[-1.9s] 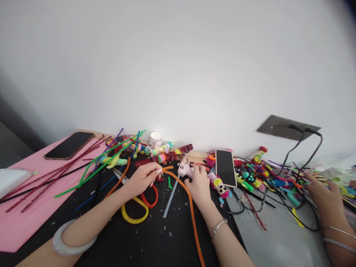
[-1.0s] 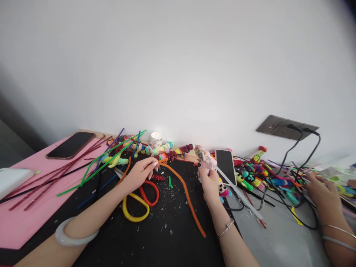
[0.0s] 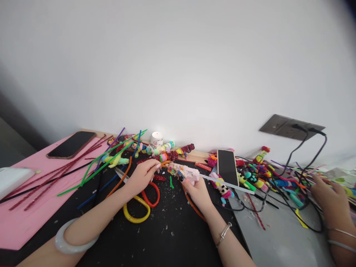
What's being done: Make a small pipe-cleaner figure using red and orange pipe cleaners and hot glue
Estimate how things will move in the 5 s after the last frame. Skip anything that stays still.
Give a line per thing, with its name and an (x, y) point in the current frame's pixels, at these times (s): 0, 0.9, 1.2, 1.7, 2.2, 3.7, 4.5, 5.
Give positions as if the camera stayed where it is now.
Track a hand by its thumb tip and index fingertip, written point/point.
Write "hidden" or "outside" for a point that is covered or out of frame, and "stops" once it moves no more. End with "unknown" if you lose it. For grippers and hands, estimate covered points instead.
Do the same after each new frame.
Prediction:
long orange pipe cleaner: (185, 193) (186, 193) (186, 193) (185, 192) (184, 190) (184, 181) (183, 174) (184, 199)
pale pink hot glue gun: (187, 173) (187, 173) (187, 173) (187, 172) (187, 172) (190, 170) (199, 163) (189, 167)
left hand: (159, 165)/(159, 172) (161, 166)/(160, 174) (160, 165)/(160, 173) (159, 165)/(160, 172) (159, 164)/(159, 171) (156, 161)/(157, 167) (151, 155)/(148, 160) (158, 165)/(155, 170)
right hand: (182, 179)/(178, 170) (181, 179)/(177, 173) (182, 178)/(178, 174) (182, 178)/(178, 172) (183, 178)/(179, 176) (187, 175)/(183, 172) (198, 169)/(197, 166) (195, 177)/(194, 166)

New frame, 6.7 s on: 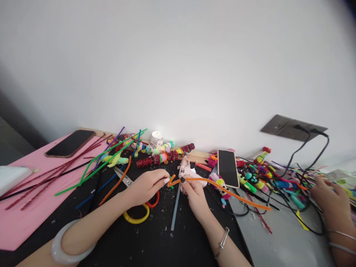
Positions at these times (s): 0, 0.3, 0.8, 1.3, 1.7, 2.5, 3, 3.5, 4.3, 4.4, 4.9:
left hand: (168, 178)/(167, 185) (169, 181)/(167, 188) (170, 183)/(167, 192) (171, 184)/(168, 194) (171, 185)/(169, 195) stops
right hand: (182, 179)/(185, 192) (179, 182)/(181, 196) (178, 182)/(177, 197) (178, 183)/(177, 198) stops

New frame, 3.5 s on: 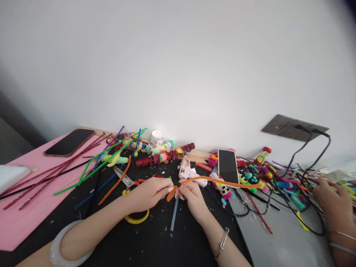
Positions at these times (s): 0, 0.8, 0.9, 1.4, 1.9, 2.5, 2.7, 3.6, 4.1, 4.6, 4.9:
long orange pipe cleaner: (215, 180) (214, 180) (214, 180) (214, 181) (214, 181) (215, 182) (215, 183) (216, 189) (217, 195) (220, 199) (220, 204)
left hand: (171, 187)/(170, 198) (172, 186)/(170, 196) (171, 186)/(170, 196) (171, 187)/(170, 198) (171, 187)/(170, 197) (170, 185)/(169, 192) (170, 186)/(170, 194) (168, 183)/(172, 182) (166, 181)/(172, 180) (168, 185)/(175, 177) (168, 185)/(175, 179)
right hand: (178, 183)/(176, 200) (179, 183)/(176, 199) (179, 184)/(176, 199) (178, 183)/(175, 199) (178, 183)/(176, 198) (177, 183)/(174, 198) (177, 184)/(174, 198) (179, 180)/(177, 193) (182, 179)/(182, 190) (180, 180)/(178, 194) (179, 182)/(178, 194)

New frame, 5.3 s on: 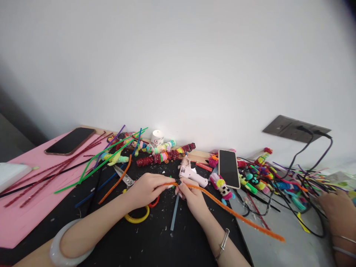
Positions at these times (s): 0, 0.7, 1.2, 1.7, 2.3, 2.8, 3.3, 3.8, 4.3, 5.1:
long orange pipe cleaner: (221, 204) (217, 203) (217, 204) (212, 201) (218, 207) (219, 208) (219, 207) (219, 209) (220, 210) (219, 214)
right hand: (179, 181)/(177, 194) (178, 181)/(172, 194) (176, 184)/(168, 198) (178, 182)/(171, 195) (183, 178)/(178, 193) (183, 179)/(177, 194) (183, 179)/(177, 193) (181, 181)/(175, 195) (181, 181)/(175, 195) (179, 182)/(174, 199)

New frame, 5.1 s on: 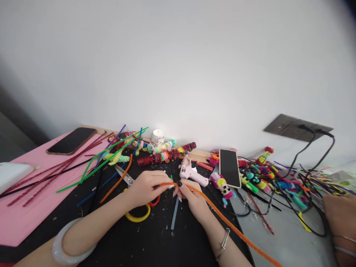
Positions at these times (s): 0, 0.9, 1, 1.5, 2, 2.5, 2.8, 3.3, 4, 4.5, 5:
long orange pipe cleaner: (220, 213) (220, 213) (219, 211) (219, 210) (219, 210) (219, 210) (219, 210) (219, 210) (219, 210) (217, 208) (214, 207)
left hand: (170, 185)/(176, 186) (170, 185)/(175, 184) (169, 183)/(174, 177) (164, 170)/(169, 169) (165, 171)/(166, 173) (157, 163)/(163, 169) (163, 167)/(156, 172) (164, 168)/(153, 169) (162, 166)/(161, 164) stops

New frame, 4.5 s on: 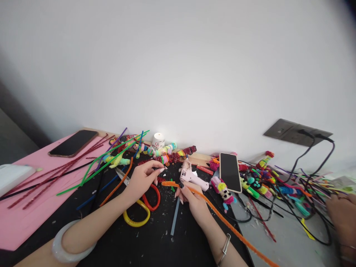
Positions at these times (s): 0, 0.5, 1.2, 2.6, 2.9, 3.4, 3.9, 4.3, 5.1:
left hand: (163, 169)/(164, 169) (165, 170)/(165, 167) (165, 168)/(164, 168) (163, 166)/(162, 161) (162, 167)/(162, 161) (163, 171)/(163, 164) (161, 168)/(164, 175) (163, 168)/(161, 181) (162, 172)/(158, 180)

